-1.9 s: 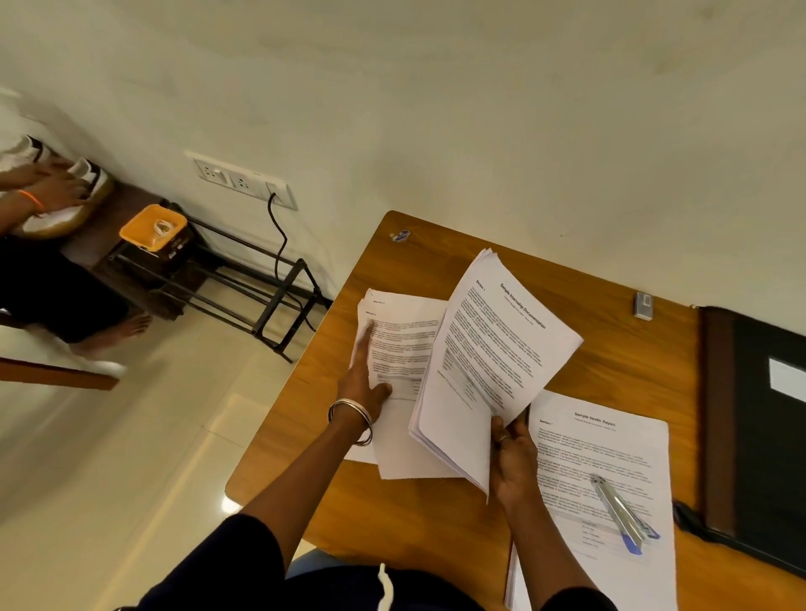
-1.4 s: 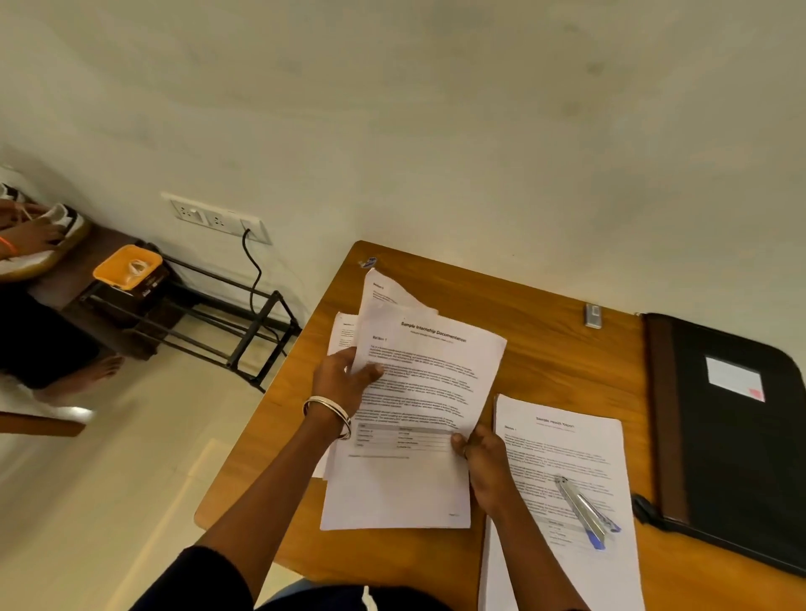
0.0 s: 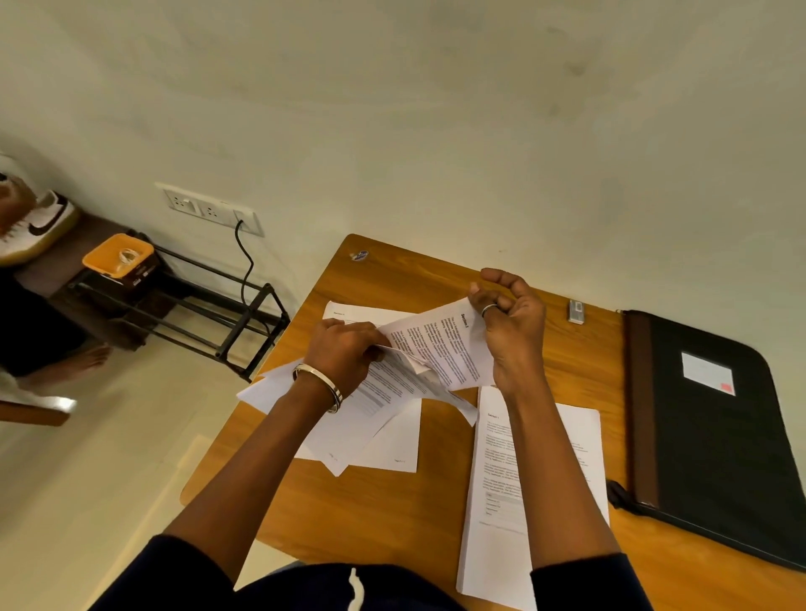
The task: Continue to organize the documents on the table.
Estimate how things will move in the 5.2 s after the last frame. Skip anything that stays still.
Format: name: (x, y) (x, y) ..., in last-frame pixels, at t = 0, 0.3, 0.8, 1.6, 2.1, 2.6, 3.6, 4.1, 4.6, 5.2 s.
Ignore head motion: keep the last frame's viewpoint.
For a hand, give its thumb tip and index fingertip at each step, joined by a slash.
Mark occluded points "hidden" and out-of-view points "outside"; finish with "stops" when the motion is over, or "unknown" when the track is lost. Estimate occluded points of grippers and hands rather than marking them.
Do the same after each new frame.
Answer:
printed internship document pages: (371, 406) (368, 404) (378, 400) (405, 439) (401, 452) (377, 385) (384, 327) (412, 341) (475, 359) (457, 358)
loose printed sheet: (443, 343) (441, 346) (438, 324) (435, 326) (419, 340) (370, 271) hidden hidden hidden hidden
loose printed sheet: (384, 435) (384, 435) (384, 435) (384, 435) (384, 435) (384, 435) (384, 435) (384, 435) (384, 435) (327, 356)
left hand: (381, 354)/(392, 342) (378, 355)/(390, 346) (361, 347)/(366, 333) (371, 376)/(374, 357) (363, 397)/(360, 377) (327, 368)/(294, 328) (342, 378)/(331, 350) (335, 374)/(343, 365) (299, 369)/(304, 373) (323, 386)/(309, 336)
right hand: (473, 284)/(482, 278) (463, 286)/(471, 274) (522, 319)/(522, 315) (533, 367)/(531, 354) (523, 370)/(523, 352) (435, 373)/(440, 358) (420, 400)/(432, 381) (457, 403)/(464, 394) (446, 436)/(461, 418) (414, 430)/(422, 414)

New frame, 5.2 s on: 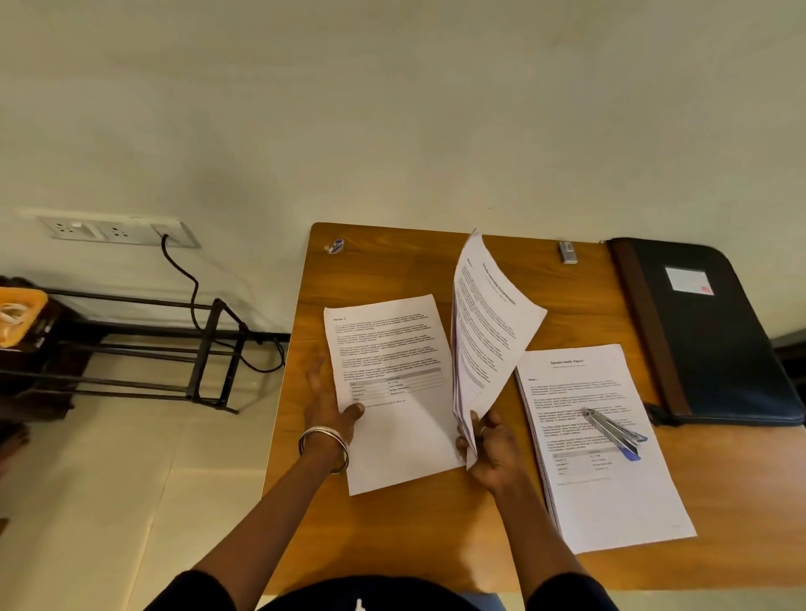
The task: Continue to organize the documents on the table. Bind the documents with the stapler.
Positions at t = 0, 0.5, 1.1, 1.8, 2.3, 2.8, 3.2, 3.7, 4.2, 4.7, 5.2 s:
printed internship document pages: (489, 334) (504, 334) (420, 398) (471, 297) (460, 351) (460, 355) (468, 354) (469, 344) (458, 354) (465, 439) (501, 458)
left hand: (363, 407)/(326, 358) (353, 408)/(364, 395) (396, 392)/(365, 331) (422, 358)/(420, 324) (426, 366)/(408, 351) (426, 370)/(391, 346) (405, 362)/(392, 342) (402, 366)/(398, 348) (388, 367)/(382, 351) (401, 420)/(406, 418) (461, 344)/(459, 357)
right hand: (470, 420)/(468, 401) (476, 417)/(476, 399) (470, 399)/(484, 379) (529, 323)/(530, 298) (498, 371)/(504, 347) (512, 371)/(527, 337) (524, 364)/(534, 338) (522, 362)/(531, 337) (521, 366)/(522, 348) (529, 417)/(526, 405) (567, 453)/(561, 443)

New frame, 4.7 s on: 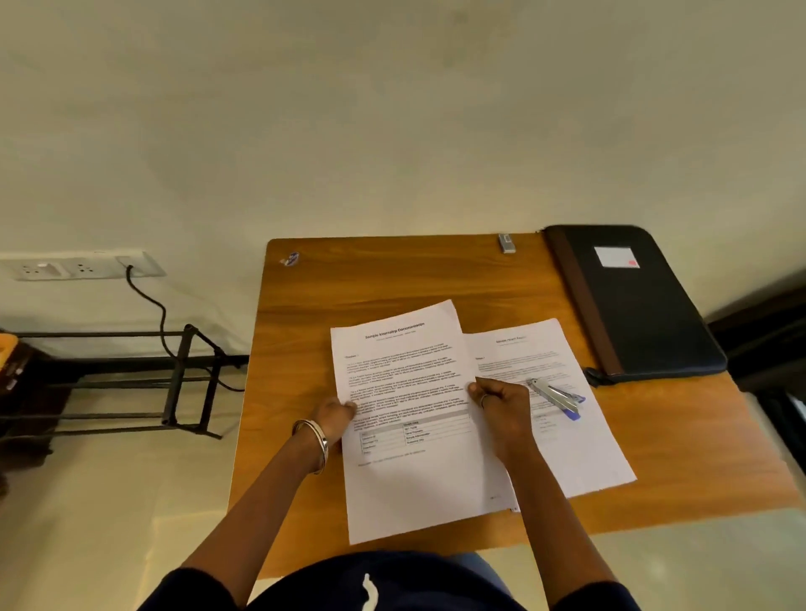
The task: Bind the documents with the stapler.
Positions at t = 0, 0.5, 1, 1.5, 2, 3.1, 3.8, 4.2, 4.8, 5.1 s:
printed internship document pages: (416, 416) (445, 426) (461, 425) (490, 426) (487, 434) (449, 431) (448, 431) (454, 432) (454, 409) (510, 355)
silver and blue stapler: (555, 397) (555, 397) (548, 391) (515, 317) (497, 332) (484, 318) (478, 322) (481, 322) (579, 309) (582, 372)
left hand: (355, 405)/(362, 404) (399, 327)/(398, 340) (442, 330)/(432, 332) (462, 334)/(460, 331) (464, 343)/(465, 334) (433, 329)/(439, 326) (434, 331)/(440, 328) (470, 358)/(452, 340) (436, 324)/(429, 319) (481, 278)/(474, 278)
right hand: (471, 389)/(468, 379) (508, 417)/(502, 408) (553, 402)/(558, 383) (502, 333)/(509, 309) (481, 347)/(488, 329) (468, 332)/(473, 323) (463, 338)/(466, 325) (462, 340)/(468, 322) (567, 309)/(570, 301) (559, 366)/(540, 359)

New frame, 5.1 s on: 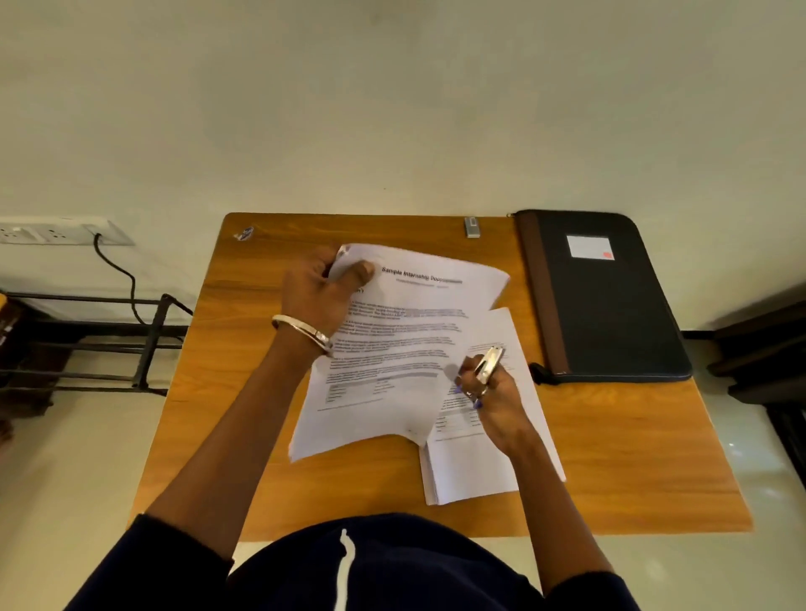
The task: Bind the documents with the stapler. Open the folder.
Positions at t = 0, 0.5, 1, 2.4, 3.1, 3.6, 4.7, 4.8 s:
printed internship document pages: (393, 346) (463, 354) (462, 404) (291, 387) (275, 380) stops
silver and blue stapler: (486, 369) (568, 353) (516, 390) (354, 364) (293, 400) stops
black and brown zip folder: (598, 294) (598, 294) (598, 294) (598, 294) (598, 294) (598, 294) (546, 378) (521, 375)
left hand: (371, 262)/(364, 262) (429, 262)/(421, 260) (444, 396)/(414, 383) (231, 384)/(229, 375) (259, 360)/(265, 353) (474, 369)/(488, 361) (487, 436)/(476, 441) (452, 421)/(448, 429)
right hand: (460, 361)/(454, 352) (530, 365)/(548, 363) (515, 399)/(527, 387) (334, 379)/(341, 376) (376, 391)/(375, 384) (620, 384)/(615, 383) (616, 383)/(611, 409) (595, 387)/(589, 412)

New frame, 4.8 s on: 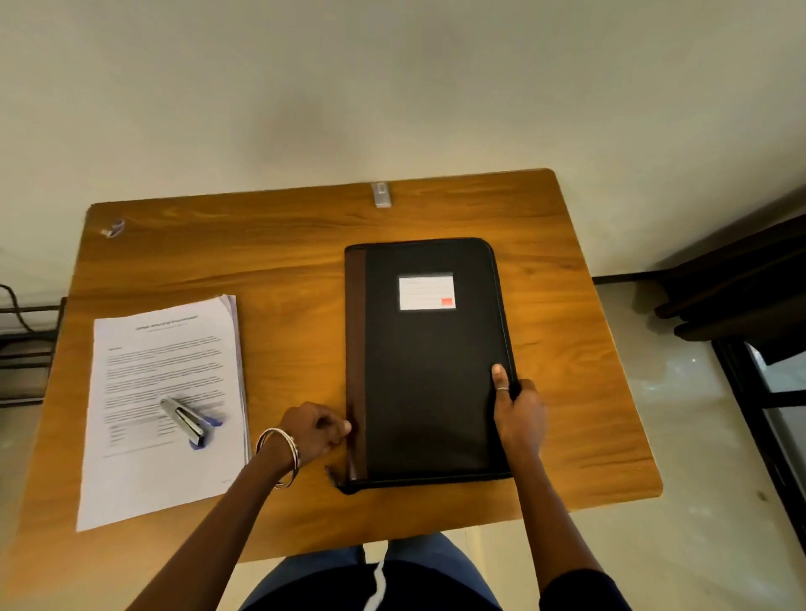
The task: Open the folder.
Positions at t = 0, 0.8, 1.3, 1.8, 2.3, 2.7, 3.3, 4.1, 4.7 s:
black and brown zip folder: (428, 363) (410, 350) (408, 348) (410, 350) (409, 351) (407, 348) (407, 350) (411, 331) (408, 319)
left hand: (350, 424)/(344, 435) (347, 269)/(331, 237) (347, 273)/(334, 244) (353, 262)/(346, 237) (356, 263)/(349, 244) (409, 255)/(406, 238) (440, 247)/(434, 231) (469, 301)/(491, 277) (458, 308)/(487, 288)
right hand: (502, 370)/(501, 393) (351, 241)/(372, 246) (351, 241)/(363, 242) (383, 232)/(384, 237) (421, 232)/(414, 230) (434, 235)/(428, 234) (478, 257)/(469, 249) (502, 329)/(497, 323) (525, 398)/(517, 389)

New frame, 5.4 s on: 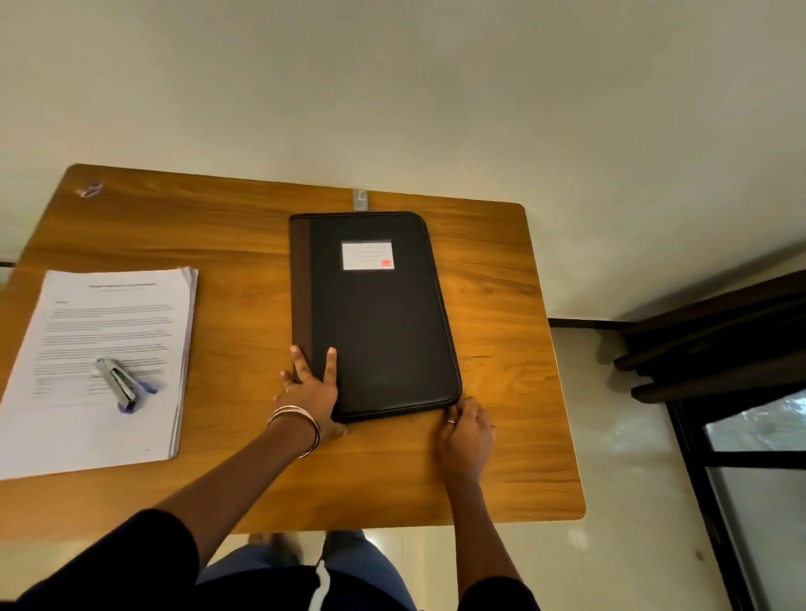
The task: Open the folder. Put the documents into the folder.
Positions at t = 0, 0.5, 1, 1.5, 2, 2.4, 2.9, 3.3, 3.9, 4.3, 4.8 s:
printed internship document pages: (103, 365) (103, 365) (103, 365) (103, 365) (103, 365) (103, 365) (103, 365) (103, 365) (103, 365) (120, 364) outside
silver and blue stapler: (123, 383) (123, 383) (123, 383) (123, 383) (123, 383) (123, 383) (123, 383) (123, 383) (127, 374) (153, 346) (163, 342)
black and brown zip folder: (371, 315) (355, 322) (342, 325) (360, 322) (473, 331) (467, 310) (344, 319) (341, 326) (325, 330) stops
left hand: (346, 427)/(329, 344) (306, 390)/(297, 344) (282, 374)/(286, 360) (311, 348)/(297, 332) (401, 373)/(391, 340) (352, 333)/(359, 330) (214, 306)/(229, 308) (191, 352)/(187, 350) (44, 374)/(31, 382) (45, 369)/(57, 376) outside
right hand: (455, 412)/(453, 411) (323, 434)/(326, 441) (257, 456)/(269, 454) (419, 367)/(457, 356) (578, 353)/(555, 382) (554, 297)/(523, 273) (230, 346)/(230, 304) (261, 368)/(297, 334) (111, 384)/(150, 373) (141, 338)/(150, 349) (145, 356)/(176, 348)

